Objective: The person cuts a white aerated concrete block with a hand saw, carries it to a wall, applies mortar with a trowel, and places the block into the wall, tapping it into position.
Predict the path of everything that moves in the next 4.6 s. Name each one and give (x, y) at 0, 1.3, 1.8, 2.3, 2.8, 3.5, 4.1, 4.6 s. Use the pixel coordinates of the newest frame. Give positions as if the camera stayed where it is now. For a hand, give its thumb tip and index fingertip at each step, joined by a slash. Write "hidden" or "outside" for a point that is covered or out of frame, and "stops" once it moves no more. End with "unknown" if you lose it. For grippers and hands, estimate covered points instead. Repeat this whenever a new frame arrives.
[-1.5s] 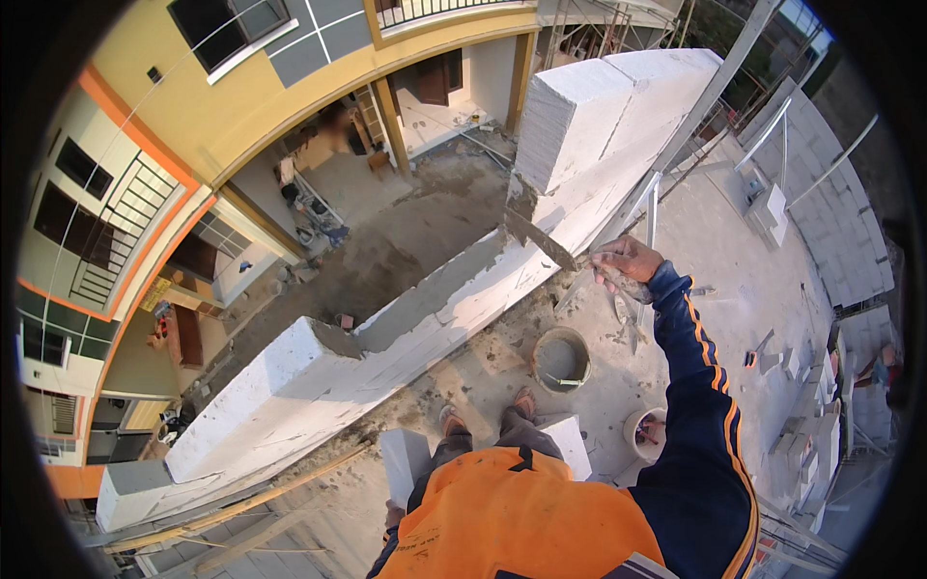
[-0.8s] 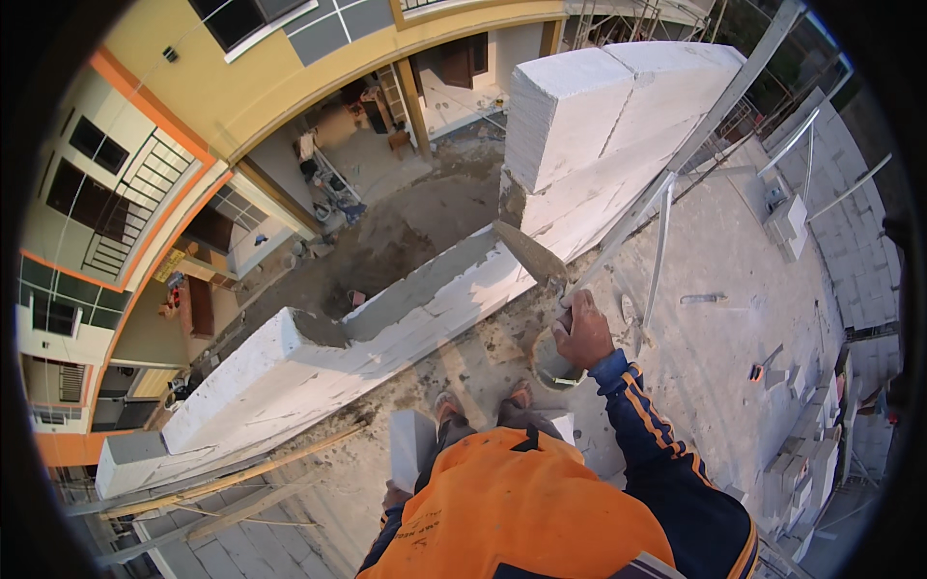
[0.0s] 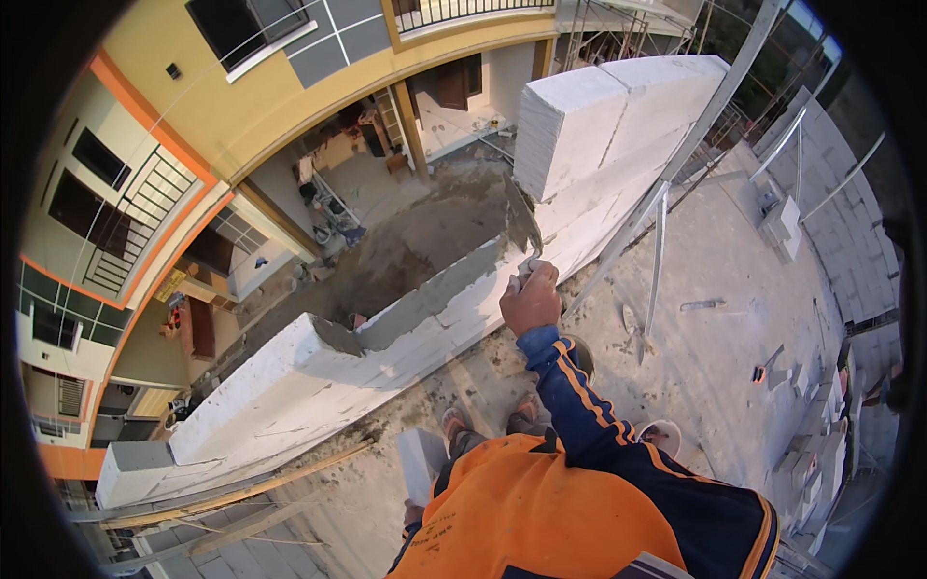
metal mortar trowel: (526, 229) (503, 237) (472, 175) (575, 374) stops
white aerated concrete block: hidden (424, 448) (422, 457) (424, 451) (453, 431) (492, 276) (447, 254) (453, 253)
right hand: (513, 280)/(532, 267) (484, 288)/(508, 272) (464, 248)/(488, 233) (581, 396)/(584, 397) (582, 373)/(592, 362) (546, 285)/(511, 212) (494, 261)/(475, 195) (496, 267)/(473, 207)

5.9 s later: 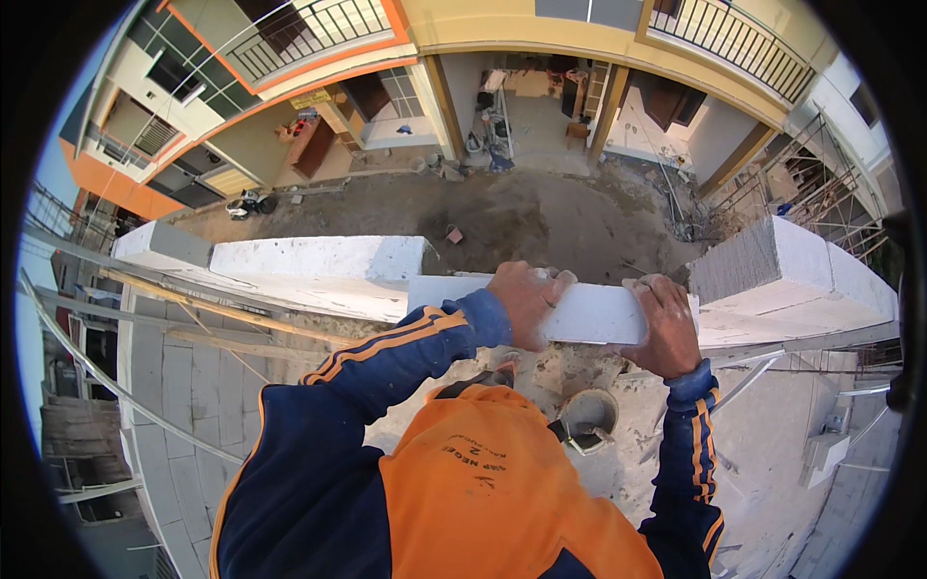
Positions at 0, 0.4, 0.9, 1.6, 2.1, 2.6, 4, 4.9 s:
white aerated concrete block: (565, 311) (528, 306) (514, 309) (519, 309) (519, 298) (531, 296) (552, 298) (553, 293)
left hand: (539, 341)/(567, 283) (545, 337)/(573, 281) (510, 308)/(521, 261) (504, 320)/(510, 261) (504, 315)/(509, 255) (503, 317)/(506, 256) (428, 305)/(450, 241) (436, 307)/(451, 241)
right hand: (620, 344)/(630, 283) (624, 343)/(636, 280) (628, 338)/(639, 278) (632, 338)/(643, 275) (625, 334)/(637, 273) (620, 330)/(633, 272) (655, 316)/(663, 272) (665, 306)/(662, 265)

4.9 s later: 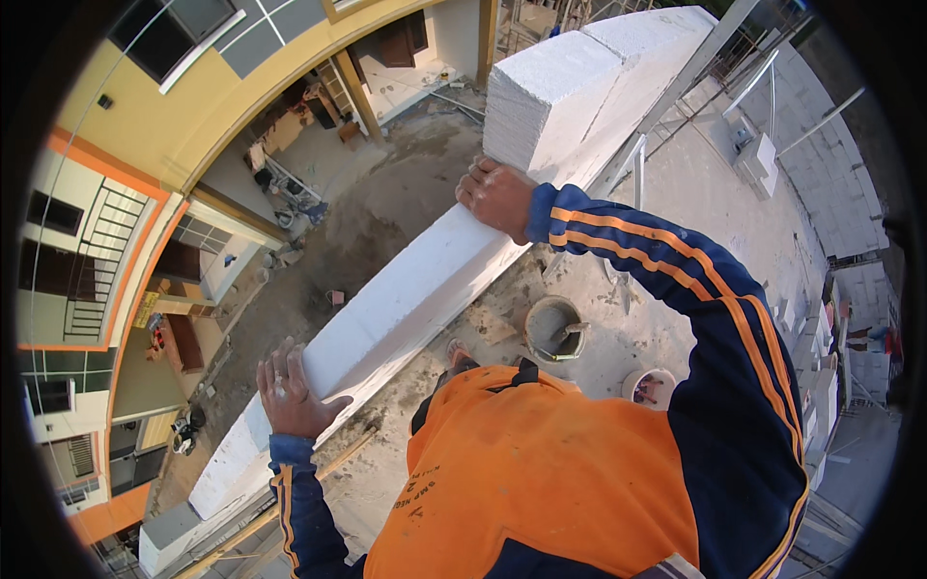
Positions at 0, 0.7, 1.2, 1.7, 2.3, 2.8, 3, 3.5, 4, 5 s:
white aerated concrete block: (403, 301) (386, 303) (389, 301) (416, 284) (423, 279) (424, 277) (425, 281) (426, 253) (409, 284) (408, 276)
wooden-handled claw hammer: hidden (696, 497) (696, 497) (696, 497) (696, 497) (696, 497) (696, 497) (696, 497) (701, 496) (568, 376)
left hand: (344, 393)/(302, 342) (392, 245)/(394, 258) (401, 253)/(399, 269) (418, 218)/(436, 221) (483, 213)/(480, 185) (478, 210)/(471, 184) (475, 206)/(470, 181) (468, 188)/(463, 166) (477, 200)/(446, 159) (498, 206)/(454, 158)
right hand: (501, 213)/(465, 187) (526, 262)/(510, 267) (519, 256)/(496, 266) (533, 244)/(531, 250) (538, 225)/(538, 234) (530, 206)/(543, 215) (509, 229)/(527, 235) (496, 434)/(491, 450) (668, 490)/(665, 512) (562, 361)/(550, 350)

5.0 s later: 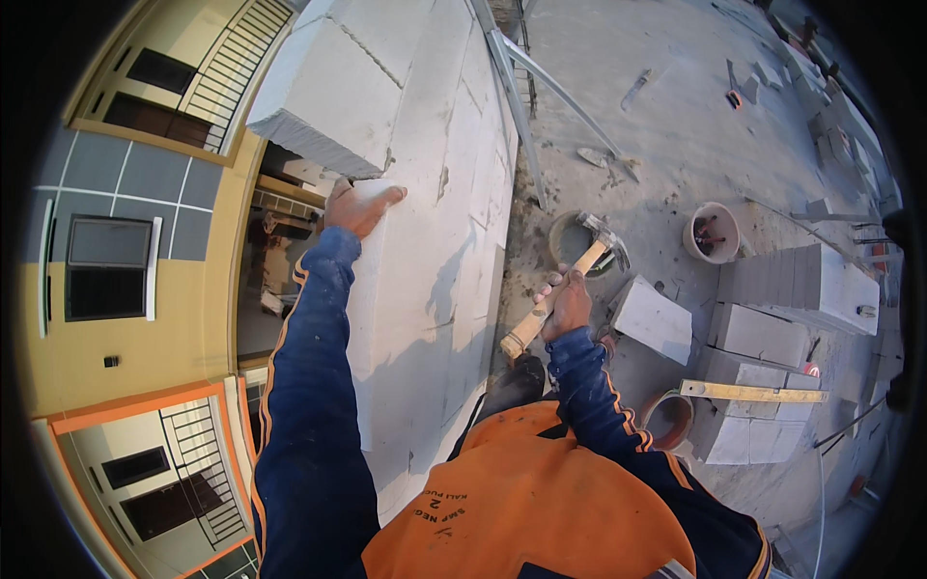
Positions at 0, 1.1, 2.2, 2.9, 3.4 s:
white aerated concrete block: (374, 304) (385, 311) (381, 305) (381, 298) (375, 328)
wooden-handled claw hammer: (569, 279) (451, 285) (447, 277) (432, 281) (455, 352)
left hand: (399, 193)/(347, 188) (401, 193)/(348, 186) (403, 188)/(349, 182) (404, 187)/(353, 181) (404, 230)/(347, 210)
right hand: (574, 269)/(557, 268) (454, 274)/(444, 288) (441, 277)/(437, 290) (435, 281)/(435, 297) (471, 325)/(465, 338)

